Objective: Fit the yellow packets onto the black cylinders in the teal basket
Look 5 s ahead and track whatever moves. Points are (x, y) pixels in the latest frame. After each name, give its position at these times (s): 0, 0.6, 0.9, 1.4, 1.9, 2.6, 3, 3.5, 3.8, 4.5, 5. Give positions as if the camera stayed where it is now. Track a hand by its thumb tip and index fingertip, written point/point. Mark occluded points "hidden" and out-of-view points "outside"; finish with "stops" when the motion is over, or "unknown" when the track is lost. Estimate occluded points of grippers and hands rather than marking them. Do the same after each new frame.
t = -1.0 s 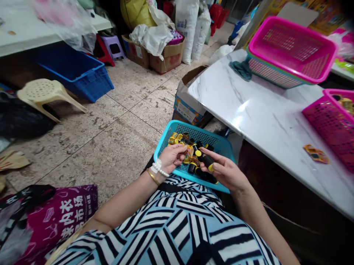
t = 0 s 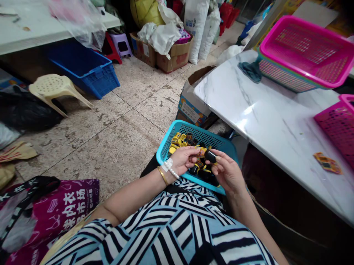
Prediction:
yellow printed packet: (202, 153) (202, 155) (203, 154) (205, 151) (203, 152) (205, 157) (206, 159) (209, 159) (210, 159) (210, 161) hidden
left hand: (202, 151)/(201, 152) (200, 150)/(200, 153) (201, 149)/(200, 154) (208, 153)/(205, 153) (213, 154)/(210, 156) (211, 159)/(210, 156) (211, 152)/(207, 159) (212, 157)/(207, 157) (214, 159)/(213, 158) (212, 150)/(211, 164) (198, 149)/(191, 149)
right hand: (214, 157)/(211, 151) (213, 159)/(212, 155) (213, 156)/(213, 153) (212, 158)/(212, 151) (206, 161)/(205, 146) (210, 166)/(212, 158) (209, 167)/(212, 161) (211, 165)/(213, 156) (216, 161)/(216, 160) (215, 163)/(215, 160) (214, 155)/(213, 142)

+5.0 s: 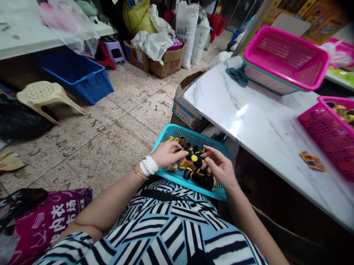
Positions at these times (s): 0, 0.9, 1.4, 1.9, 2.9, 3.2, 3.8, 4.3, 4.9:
black cylinder with yellow cap: hidden hidden hidden hidden hidden hidden (215, 160) (235, 160) (237, 163)
yellow printed packet: hidden hidden (203, 158) (198, 159) (186, 152) (185, 150) (201, 148) (223, 153) (225, 157)
sheet of yellow printed packets: (186, 164) (195, 164) (198, 164) (194, 164) (191, 162) stops
left hand: (190, 153)/(183, 153) (190, 160)/(188, 162) (199, 158)/(197, 161) (191, 150)/(191, 159) (186, 151)/(181, 155) (185, 148)/(181, 149) (204, 147)/(198, 148) (227, 149)/(219, 149) (230, 152)/(220, 152)
right hand: (205, 158)/(204, 146) (200, 164)/(199, 168) (205, 160)/(202, 164) (206, 158)/(205, 169) (191, 168)/(188, 167) (187, 173)/(186, 175) (218, 165)/(216, 146) (234, 165)/(225, 148) (233, 169)/(231, 151)

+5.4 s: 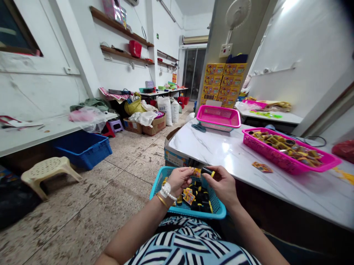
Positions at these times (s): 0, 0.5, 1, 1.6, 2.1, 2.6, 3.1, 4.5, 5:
black cylinder with yellow cap: (207, 172) (208, 171) (208, 176) (206, 177) (201, 181) (199, 182) (196, 186) (191, 192) hidden
yellow printed packet: (197, 172) (199, 170) (200, 173) (198, 172) (193, 176) (196, 181) (194, 184) (190, 192) hidden
left hand: (196, 169)/(196, 174) (198, 167)/(196, 171) (200, 168)/(199, 174) (195, 167)/(192, 168) (201, 180)/(198, 178) (198, 182)/(197, 182) (199, 185)/(198, 184) (189, 182)/(191, 192) (173, 183)/(167, 178)
right hand: (204, 174)/(207, 169) (207, 174)/(205, 168) (205, 177)/(205, 174) (203, 180)/(205, 173) (203, 185)/(202, 169) (201, 188)/(201, 182) (200, 191)/(201, 186) (192, 193)/(190, 187) (194, 187)/(195, 189)

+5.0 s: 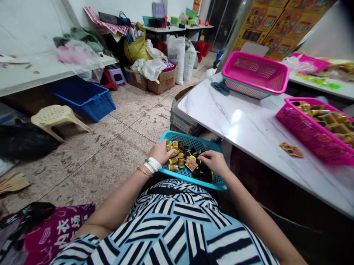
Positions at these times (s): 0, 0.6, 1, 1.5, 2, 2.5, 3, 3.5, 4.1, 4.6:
yellow printed packet: hidden hidden (194, 154) (194, 156) (194, 153) (195, 153) (195, 152) (187, 153) (187, 156) (184, 155)
left hand: (176, 149)/(170, 142) (183, 154)/(180, 156) (190, 150)/(187, 154) (191, 151)/(188, 156) (192, 149)/(189, 152) (190, 150)/(191, 152) (194, 154)/(192, 157) (187, 152)/(186, 155) (185, 153)/(183, 155) (183, 152)/(183, 153)
right hand: (199, 156)/(198, 157) (193, 161)/(194, 161) (199, 155)/(198, 153) (199, 153)/(196, 154) (199, 149)/(198, 156) (200, 151)/(200, 160) (198, 154)/(196, 158) (196, 158)/(195, 161) (186, 178)/(181, 174) (196, 173)/(188, 156)

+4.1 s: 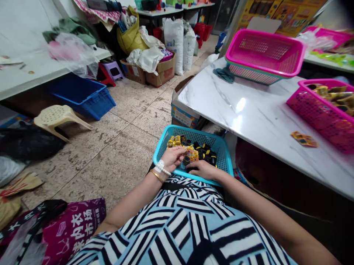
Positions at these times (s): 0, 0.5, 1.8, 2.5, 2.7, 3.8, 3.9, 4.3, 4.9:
black cylinder with yellow cap: hidden (197, 163) (207, 157) (207, 163) (210, 162) (272, 164) (264, 161) (244, 162) (229, 155)
right hand: (190, 174)/(185, 170) (200, 170)/(191, 152) (212, 152)/(202, 152) (209, 165)/(202, 160) (213, 167)/(205, 157) (277, 159)/(274, 159) (269, 161)/(268, 159) (255, 159)/(241, 154) (233, 149)/(223, 149)

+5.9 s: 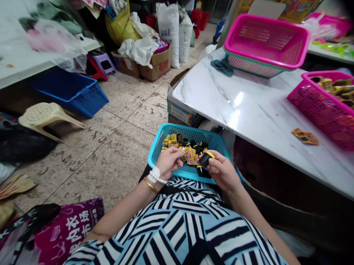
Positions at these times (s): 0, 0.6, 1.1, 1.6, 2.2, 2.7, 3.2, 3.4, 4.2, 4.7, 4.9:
black cylinder with yellow cap: (206, 158) (201, 154) (204, 155) (205, 155) (197, 157) (196, 160) (191, 159) (192, 163) (193, 161) stops
yellow printed packet: (186, 154) (190, 153) (193, 153) (196, 153) (194, 155) (192, 158) (187, 155) (188, 159) (190, 161) stops
left hand: (187, 150)/(180, 154) (190, 153)/(190, 154) (192, 151)/(192, 154) (190, 149)/(190, 150) (197, 152)/(197, 153) (197, 163)/(197, 157) (191, 153)/(191, 158) (192, 152)/(190, 164) (196, 152)/(195, 159) (194, 151)/(193, 162) (198, 152)/(196, 162)
right hand: (208, 158)/(205, 152) (205, 156)/(204, 151) (201, 158)/(207, 154) (203, 160)/(209, 153) (201, 162)/(200, 153) (198, 168)/(200, 160) (196, 162)/(195, 155) (195, 166)/(195, 156) (197, 161)/(197, 159) stops

